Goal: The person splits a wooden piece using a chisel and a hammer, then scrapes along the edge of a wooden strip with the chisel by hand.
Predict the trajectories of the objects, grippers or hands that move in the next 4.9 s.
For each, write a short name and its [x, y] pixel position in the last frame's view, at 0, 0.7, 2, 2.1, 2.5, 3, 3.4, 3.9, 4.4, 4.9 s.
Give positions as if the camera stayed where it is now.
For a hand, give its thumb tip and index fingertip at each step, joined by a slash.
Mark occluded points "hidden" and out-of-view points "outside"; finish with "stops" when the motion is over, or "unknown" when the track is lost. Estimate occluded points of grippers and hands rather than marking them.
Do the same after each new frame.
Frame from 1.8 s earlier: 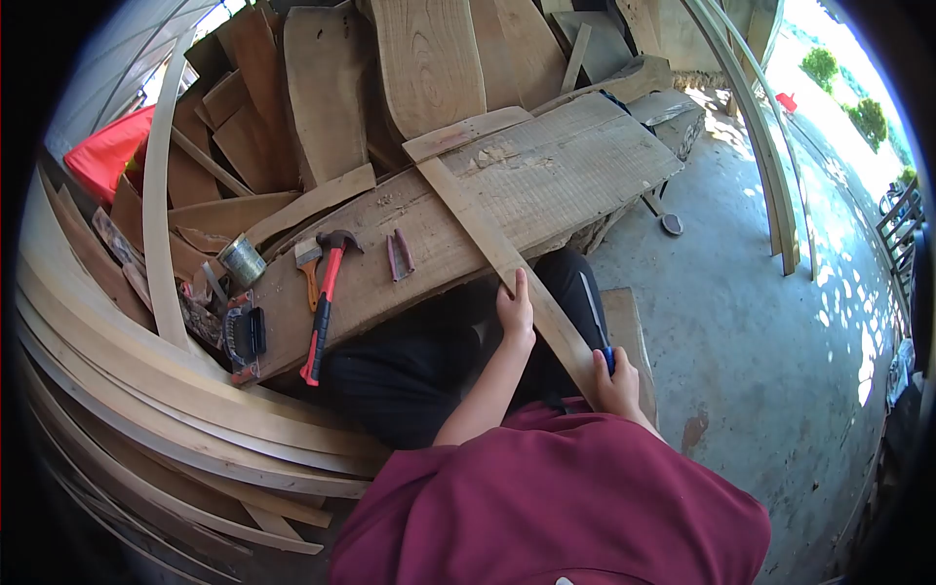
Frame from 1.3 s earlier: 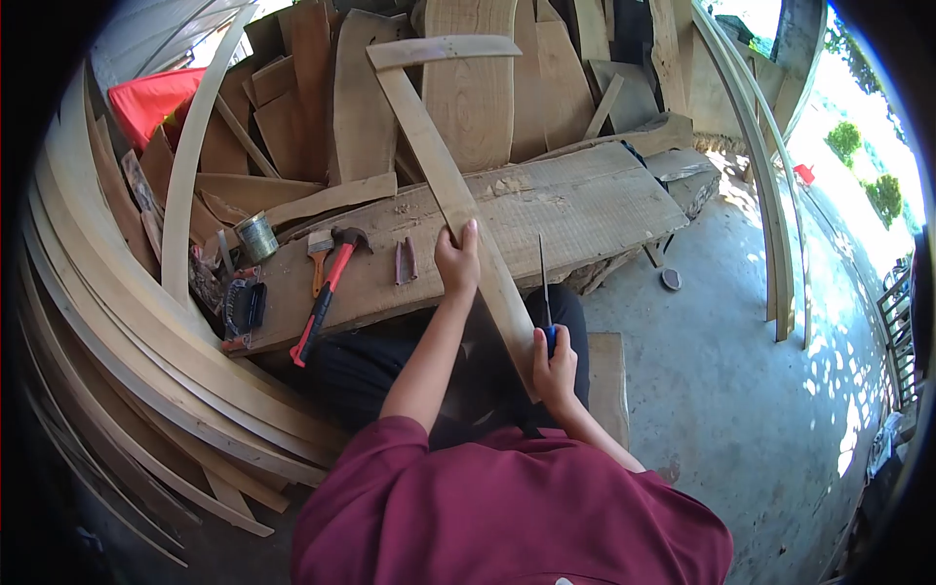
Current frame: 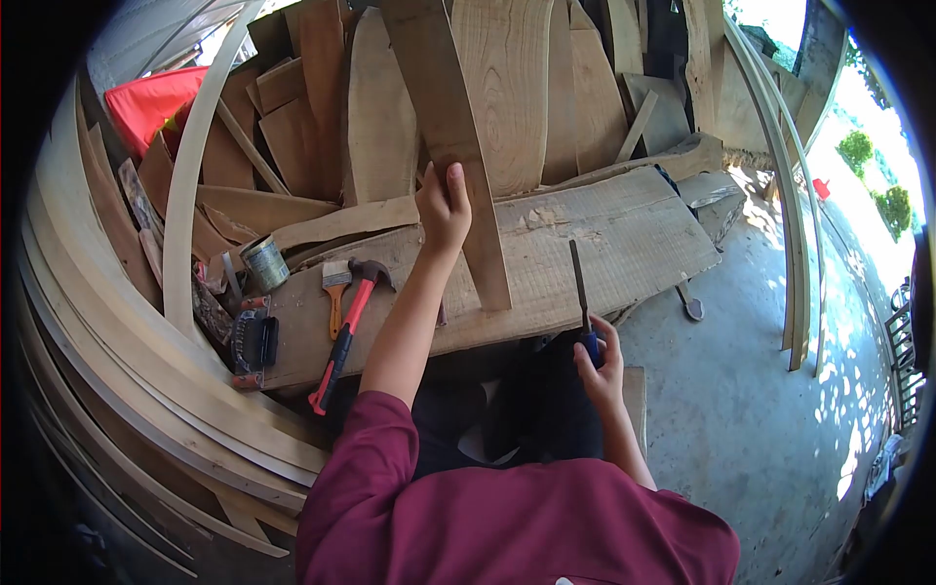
wooden strip with crosspiece: [448, 124] [456, 131] [475, 120] [477, 121] [467, 124] [470, 128] [469, 135] [485, 134] [485, 130] [471, 134]
blue-handled chisel: [586, 323] [622, 170] [562, 83] [551, 92] [547, 112] [540, 163] [564, 169] [569, 150] [541, 188] [553, 173]
left hand: [457, 164]/[451, 168] [462, 166]/[457, 172] [482, 170]/[470, 173] [480, 171]/[468, 170] [474, 172]/[458, 166] [475, 174]/[458, 166] [477, 176]/[460, 168] [489, 178]/[469, 168] [488, 175]/[470, 167] [477, 174]/[463, 169]
right hand: [583, 344]/[586, 332] [610, 177]/[616, 158] [565, 26]/[555, 41] [560, 45]/[547, 57] [552, 68]/[545, 93] [551, 117]/[535, 135] [591, 128]/[571, 137] [591, 113]/[569, 125] [546, 153]/[534, 160] [577, 136]/[557, 150]

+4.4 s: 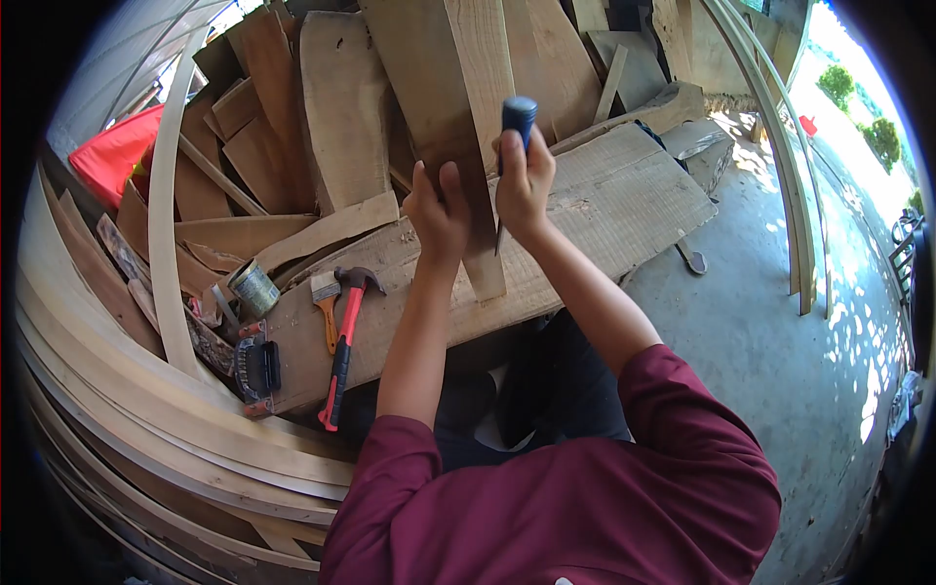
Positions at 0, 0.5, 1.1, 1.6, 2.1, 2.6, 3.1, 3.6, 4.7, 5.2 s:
blue-handled chisel: [510, 170] [520, 152] [507, 155] [521, 132] [504, 169] [509, 160] [517, 139] [508, 161] [510, 152] [488, 160]
right hand: [509, 132]/[498, 140] [538, 108]/[520, 125] [509, 112]/[498, 129] [531, 90]/[514, 109] [500, 134]/[495, 147] [518, 122]/[503, 139] [533, 100]/[514, 121] [516, 123]/[501, 140] [512, 120]/[500, 140] [454, 141]/[477, 140]

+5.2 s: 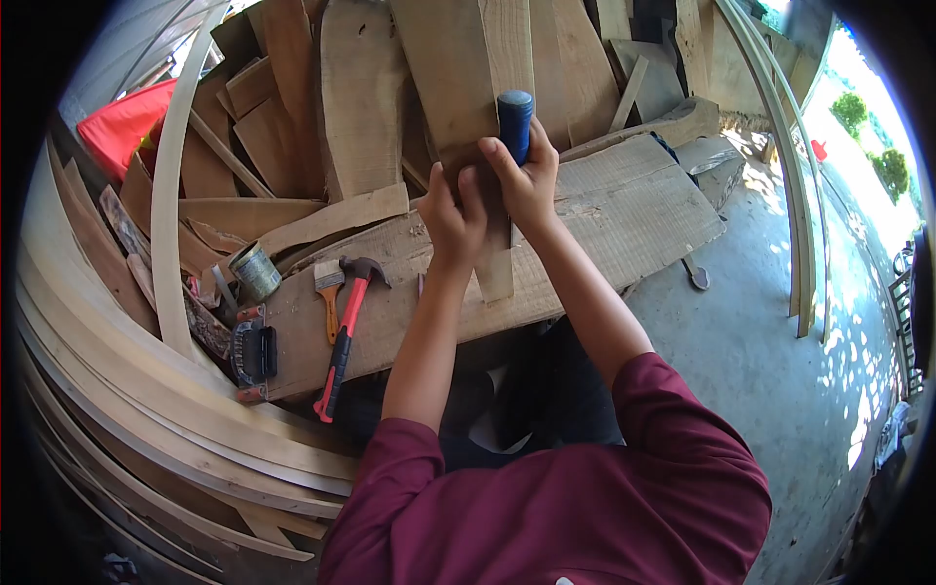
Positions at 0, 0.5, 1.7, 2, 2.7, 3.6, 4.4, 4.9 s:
wooden strip with crosspiece: [462, 114] [476, 121] [482, 111] [468, 102] [444, 92] [450, 103] [426, 100] [437, 96]
blue-handled chisel: [513, 161] [523, 157] [535, 167] [528, 173] [515, 176] [515, 181] [507, 193] [518, 196]
red and black claw hammer: [347, 331] [347, 331] [442, 90] [502, 71] [450, 164] [404, 100] [423, 166] [414, 174]
left hand: [466, 167]/[462, 157] [448, 183]/[452, 186] [452, 85]/[400, 83] [473, 79]/[412, 81] [465, 132]/[413, 118] [433, 80]/[388, 78] [459, 148]/[412, 141] [446, 168]/[401, 167]
right hand: [482, 137]/[503, 139] [472, 149]/[493, 148] [483, 148]/[504, 147] [477, 159]/[502, 150] [461, 164]/[486, 150] [463, 169]/[494, 165] [454, 186]/[485, 178] [466, 182]/[495, 175]

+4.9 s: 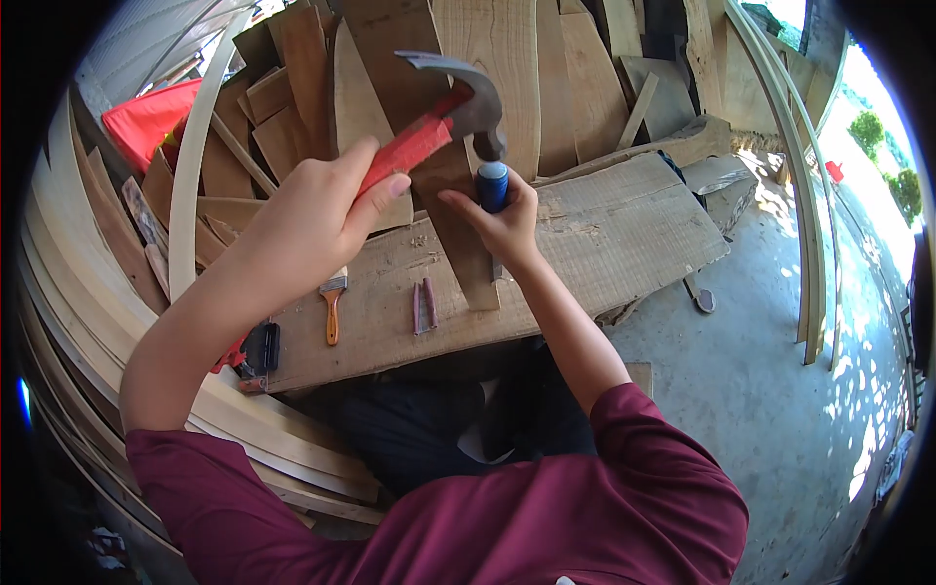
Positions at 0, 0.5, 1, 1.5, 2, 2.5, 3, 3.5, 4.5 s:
wooden strip with crosspiece: [418, 117] [425, 129] [401, 127] [409, 126] [406, 129] [441, 142] [541, 164] [556, 269] [591, 283]
blue-handled chisel: [493, 212] [492, 214] [487, 228] [490, 229] [489, 244] [496, 259] [512, 292] [562, 302] [573, 353]
red and black claw hammer: [355, 196] [342, 178] [362, 228] [356, 193] [386, 246] [339, 315] [342, 337] stops
left hand: [403, 187]/[369, 186] [399, 158]/[374, 155] [413, 207]/[377, 202] [413, 181]/[378, 180] [427, 229]/[401, 222] [361, 306]/[348, 298] [354, 317]/[351, 319] [380, 276]/[411, 277] [396, 315]/[460, 287]
right hand: [443, 198]/[473, 191] [447, 199]/[471, 191] [439, 215]/[463, 201] [442, 210]/[466, 196] [442, 224]/[464, 213] [459, 236]/[472, 222] [491, 253]/[503, 243] [580, 251]/[577, 257] [593, 288]/[585, 307]

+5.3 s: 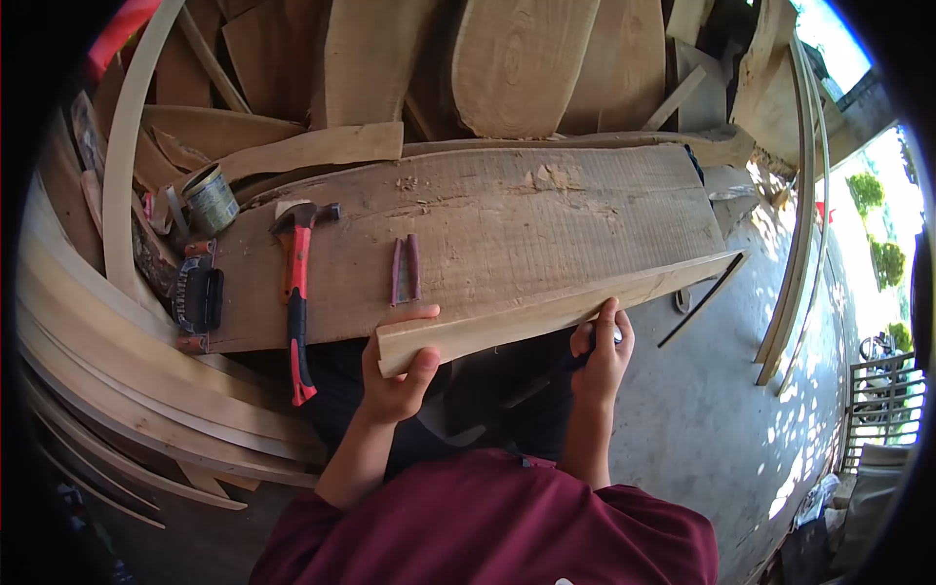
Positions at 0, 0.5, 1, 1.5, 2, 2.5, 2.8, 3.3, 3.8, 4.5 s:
wooden strip with crosspiece: [585, 301] [573, 258] [564, 272] [570, 279] [573, 270] [557, 266] [550, 261] [551, 259] [569, 258] [519, 238]
blue-handled chisel: [579, 361] [560, 339] [618, 352] [548, 295] [574, 328] [570, 352] [573, 336] [562, 297] [548, 324] [529, 362]
left hand: [438, 357]/[422, 312] [446, 389]/[427, 359] [430, 369]/[444, 388] [454, 393]/[467, 405] [459, 367]/[448, 336] [449, 367]/[446, 333] [449, 367]/[446, 334] [451, 366]/[447, 333] [463, 365]/[442, 332] [473, 395]/[435, 379]
right hand: [615, 300]/[594, 315] [551, 280]/[553, 289] [636, 287]/[620, 322] [541, 232]/[546, 265] [584, 292]/[580, 321] [574, 345]/[578, 363] [581, 314]/[582, 336] [571, 258]/[571, 285] [541, 300]/[548, 324] [521, 343]/[528, 364]

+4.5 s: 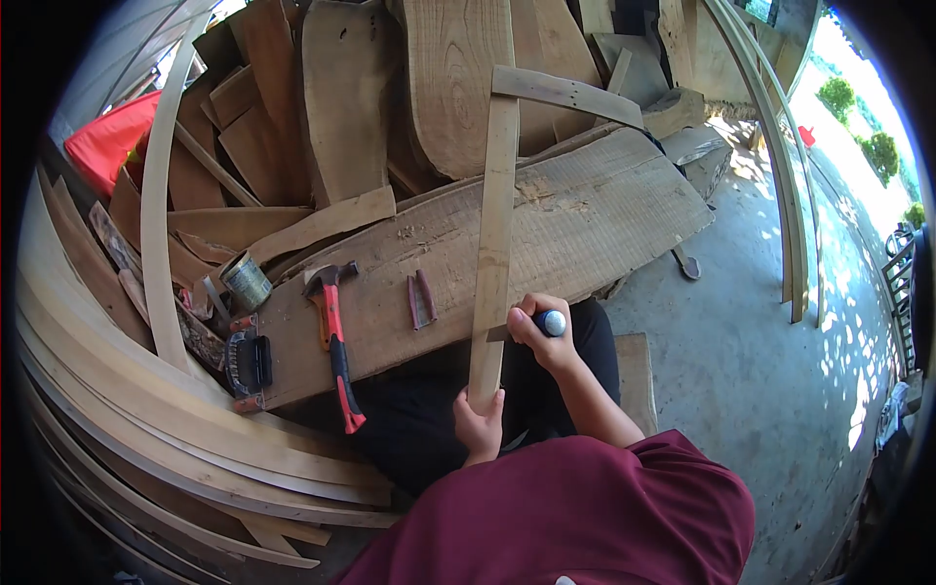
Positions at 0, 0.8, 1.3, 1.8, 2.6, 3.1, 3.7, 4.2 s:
wooden strip with crosspiece: [494, 241] [470, 257] [471, 260] [464, 250] [455, 237] [520, 242] [520, 246] [513, 253]
blue-handled chisel: [522, 328] [526, 325] [526, 330] [539, 323] [596, 319] [614, 318] [610, 320] [533, 367]
left hand: [503, 392]/[467, 387] [523, 390]/[506, 394] [520, 390]/[510, 390] [511, 380]/[501, 382] [502, 386]/[493, 382] [513, 394]/[501, 388] [503, 348]/[495, 347] [511, 376]/[491, 341]
right hand: [509, 313]/[523, 331] [517, 306]/[529, 327] [515, 318]/[522, 328] [545, 306]/[542, 320] [617, 281]/[615, 306] [636, 277]/[633, 301] [630, 294]/[626, 318] [523, 406]/[519, 385]

